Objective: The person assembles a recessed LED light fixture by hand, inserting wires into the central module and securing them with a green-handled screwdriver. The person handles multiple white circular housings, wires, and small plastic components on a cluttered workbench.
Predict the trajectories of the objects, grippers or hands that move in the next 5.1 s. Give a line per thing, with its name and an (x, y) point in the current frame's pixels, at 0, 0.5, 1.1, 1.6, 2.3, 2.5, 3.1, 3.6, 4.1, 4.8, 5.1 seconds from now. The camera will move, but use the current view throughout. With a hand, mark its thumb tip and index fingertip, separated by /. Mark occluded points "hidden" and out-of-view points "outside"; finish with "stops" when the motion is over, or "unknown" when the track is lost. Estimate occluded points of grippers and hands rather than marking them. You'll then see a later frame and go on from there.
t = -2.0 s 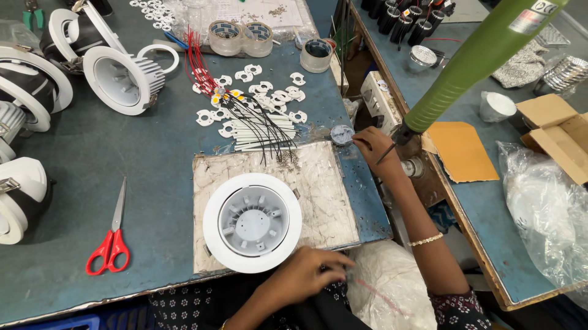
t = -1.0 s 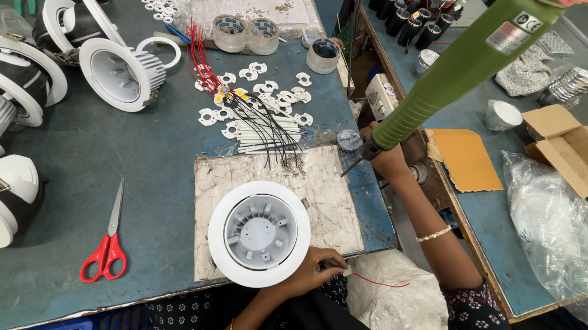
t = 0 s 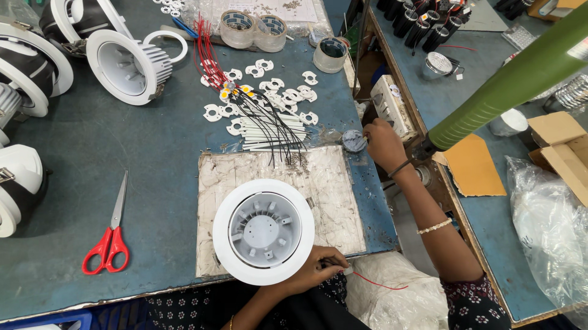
LED chip with red and black wires: (348, 270) (341, 267) (342, 263) (343, 263) (341, 264) (341, 264) (341, 269) (344, 255) (338, 215) stops
thin paste applicator stick: (361, 138) (359, 135) (360, 134) (363, 134) (354, 134) (353, 134) (355, 138) (377, 146) (375, 188) (345, 213) (346, 216)
left hand: (343, 271)/(346, 266) (334, 270)/(338, 266) (334, 265)/(339, 260) (334, 265)/(339, 261) (334, 267)/(337, 263) (334, 268)/(338, 264) (333, 272)/(338, 265) (335, 257)/(341, 250) (330, 216)/(333, 206) stops
right hand: (371, 137)/(365, 134) (363, 128)/(360, 130) (364, 133)/(362, 131) (371, 131)/(368, 129) (364, 136)/(355, 133) (367, 138)/(357, 134) (363, 135)/(359, 129) (384, 142)/(382, 142) (387, 186)/(382, 184) (354, 215)/(351, 210) (353, 222)/(352, 215)

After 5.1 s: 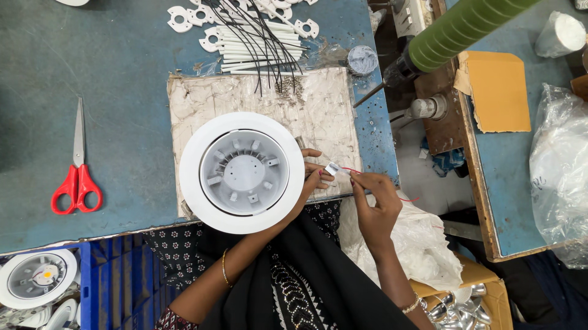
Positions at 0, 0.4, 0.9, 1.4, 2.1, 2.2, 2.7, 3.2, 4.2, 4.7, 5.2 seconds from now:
LED chip with red and black wires: (332, 169) (332, 171) (329, 172) (328, 184) (328, 227) (338, 241) outside outside (304, 325) outside (121, 306)
left hand: (319, 171)/(321, 156) (319, 173)/(321, 164) (315, 173)/(315, 163) (313, 192)/(313, 175) (308, 245)/(314, 235) (318, 261)/(326, 255) outside outside outside outside outside
right hand: (353, 182)/(353, 174) (345, 194)/(344, 186) (354, 189)/(352, 182) (387, 128)/(384, 123) (394, 170)/(377, 167) (394, 185)/(379, 187) (353, 218)/(348, 204) (371, 198)/(364, 198) (351, 207)/(352, 200) (332, 310)/(326, 287) outside

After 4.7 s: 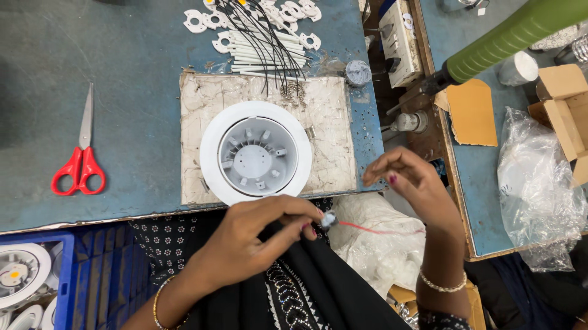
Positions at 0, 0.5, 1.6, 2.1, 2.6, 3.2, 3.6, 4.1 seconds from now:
LED chip with red and black wires: (328, 219) (260, 169) (244, 160) (250, 161) (255, 163) stops
white plastic LED holder: (223, 42) (223, 42) (223, 42) (223, 42) (223, 42) (191, 39) outside (220, 86)
left hand: (303, 226)/(316, 214) (157, 196)/(181, 173) (172, 153)/(191, 115) (177, 164)/(200, 137) (65, 155)/(60, 147) (138, 149)/(140, 144) (133, 151)/(136, 145) (142, 153)/(145, 147)
right hand: (386, 175)/(377, 169) (260, 200)/(218, 180) (247, 163)/(211, 138) (247, 168)/(238, 162) (216, 112)/(199, 94) (187, 48)/(195, 34) outside (243, 87)/(234, 70)

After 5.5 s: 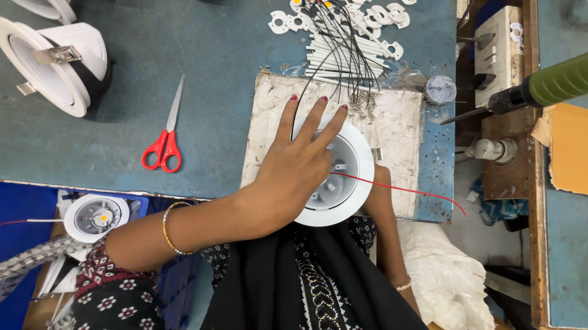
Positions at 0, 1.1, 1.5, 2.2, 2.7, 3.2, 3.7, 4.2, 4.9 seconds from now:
white round downlight housing: (324, 171) (324, 171) (324, 171) (324, 171) (324, 171) (325, 173) (318, 180) (308, 176) (308, 176)
LED chip with red and black wires: (326, 172) (326, 172) (326, 172) (326, 172) (326, 172) (315, 175) (320, 179) (314, 179) (314, 179)
white plastic LED holder: hidden (335, 178) (336, 177) (333, 177) (330, 177) (330, 183) (335, 187) (329, 186) (319, 180)
left hand: (313, 171)/(316, 157) (324, 167)/(330, 155) (324, 166)/(339, 153) (326, 166)/(339, 155) (319, 164)/(327, 154) (318, 173)/(328, 162) (319, 179)/(328, 165) (310, 189)/(316, 171) (297, 176)/(311, 160)
right hand: (348, 176)/(351, 170) (361, 164)/(360, 162) (363, 164)/(360, 160) (360, 165)/(359, 159) (357, 170)/(362, 167) (323, 210)/(329, 171) (305, 211)/(324, 174) (459, 175)/(462, 166) (445, 186)/(461, 177)

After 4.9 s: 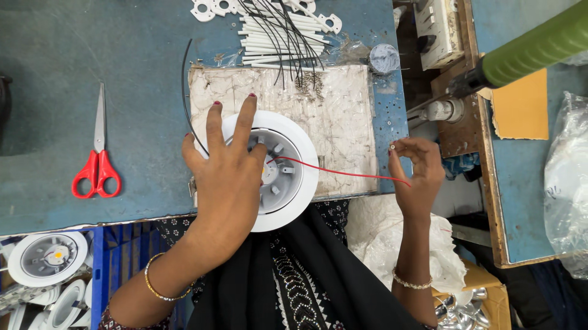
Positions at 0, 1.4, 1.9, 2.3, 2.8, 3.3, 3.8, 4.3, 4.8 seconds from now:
left hand: (248, 171)/(258, 153) (251, 172)/(262, 153) (252, 166)/(254, 155) (250, 165)/(248, 161) (244, 171)/(241, 160) (245, 171)/(241, 163) (241, 171)/(238, 166) (240, 182)/(236, 171) (241, 179)/(240, 171)
right hand: (392, 153)/(403, 142) (345, 121)/(344, 113) (322, 107)/(323, 99) (317, 101)/(322, 96) (318, 117)/(314, 105) (267, 175)/(260, 166) (256, 179)/(260, 177) (273, 163)/(257, 152) (320, 130)/(312, 118)

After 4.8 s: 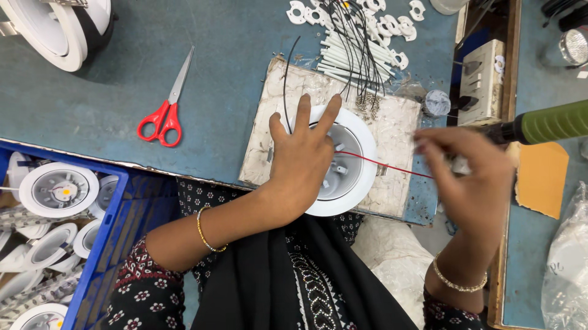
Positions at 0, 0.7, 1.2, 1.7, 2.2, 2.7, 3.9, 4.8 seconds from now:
white plastic LED holder: hidden (333, 165) (344, 154) (343, 152) (343, 152) hidden hidden hidden
left hand: (314, 163)/(315, 156) (323, 152)/(323, 144) (326, 149)/(333, 137) (328, 147)/(331, 135) (328, 146)/(331, 134) (330, 149)/(329, 140) (323, 161)/(322, 150) (318, 156)/(317, 140)
right hand: (422, 137)/(419, 125) (395, 115)/(394, 108) (376, 108)/(379, 101) (375, 110)/(378, 105) (369, 104)/(373, 99) (371, 111)/(377, 106) (340, 166)/(342, 159) (331, 154)/(332, 139)

